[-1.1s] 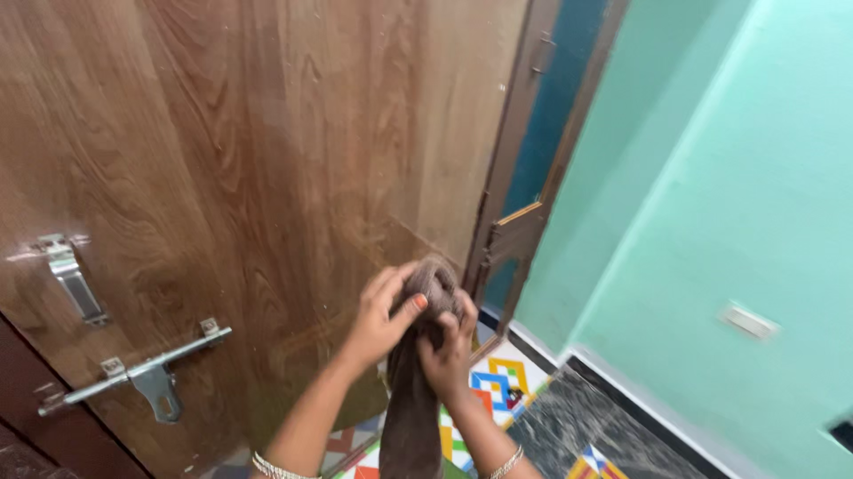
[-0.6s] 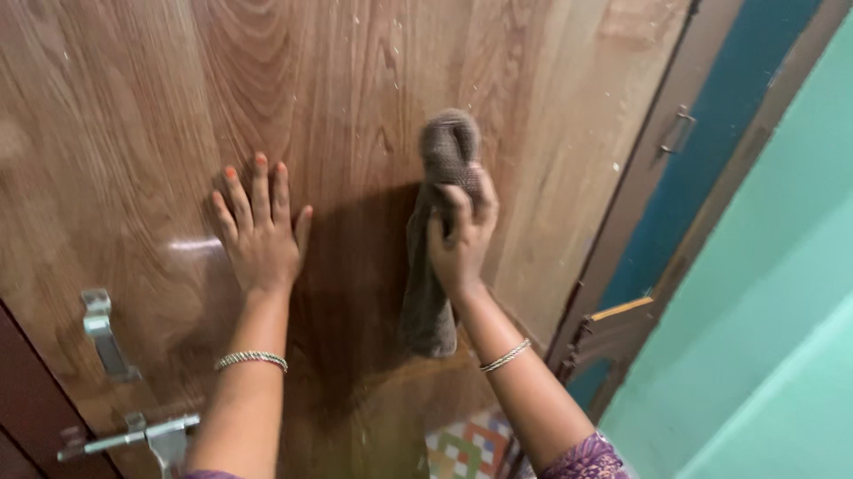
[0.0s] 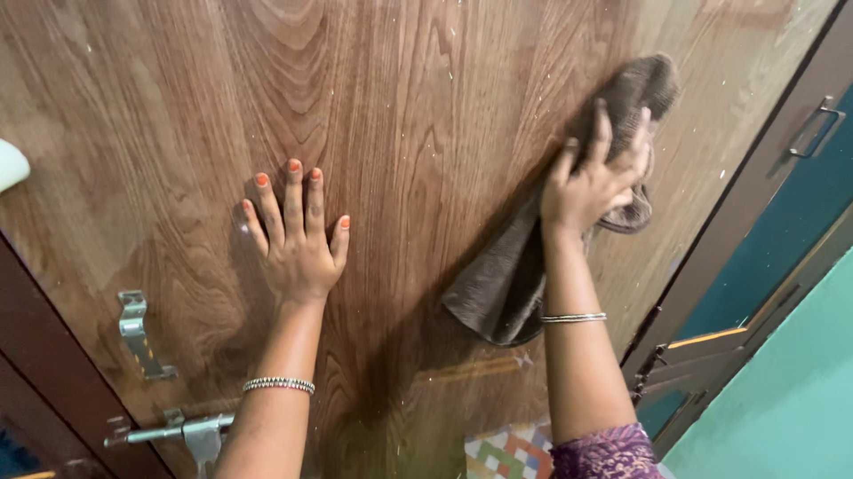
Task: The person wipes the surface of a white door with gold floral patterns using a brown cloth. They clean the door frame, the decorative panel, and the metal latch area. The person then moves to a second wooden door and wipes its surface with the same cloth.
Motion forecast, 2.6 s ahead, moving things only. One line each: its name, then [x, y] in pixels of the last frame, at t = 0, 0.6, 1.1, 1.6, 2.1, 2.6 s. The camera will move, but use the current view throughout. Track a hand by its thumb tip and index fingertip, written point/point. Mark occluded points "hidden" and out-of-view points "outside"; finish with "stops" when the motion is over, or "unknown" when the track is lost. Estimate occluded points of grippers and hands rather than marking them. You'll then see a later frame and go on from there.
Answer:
brown cloth: [573, 206] [430, 264] [517, 260] [622, 264] [569, 294] [556, 291]
left hand: [344, 214]/[313, 169] [346, 224]/[319, 182] [350, 215]/[326, 172] [349, 201]/[322, 158] [329, 234]/[274, 208] [336, 225]/[288, 199]
right hand: [577, 138]/[606, 104] [385, 233]/[377, 196] [506, 224]/[523, 190] [621, 221]/[667, 194] [572, 244]/[607, 220] [550, 253]/[571, 231]

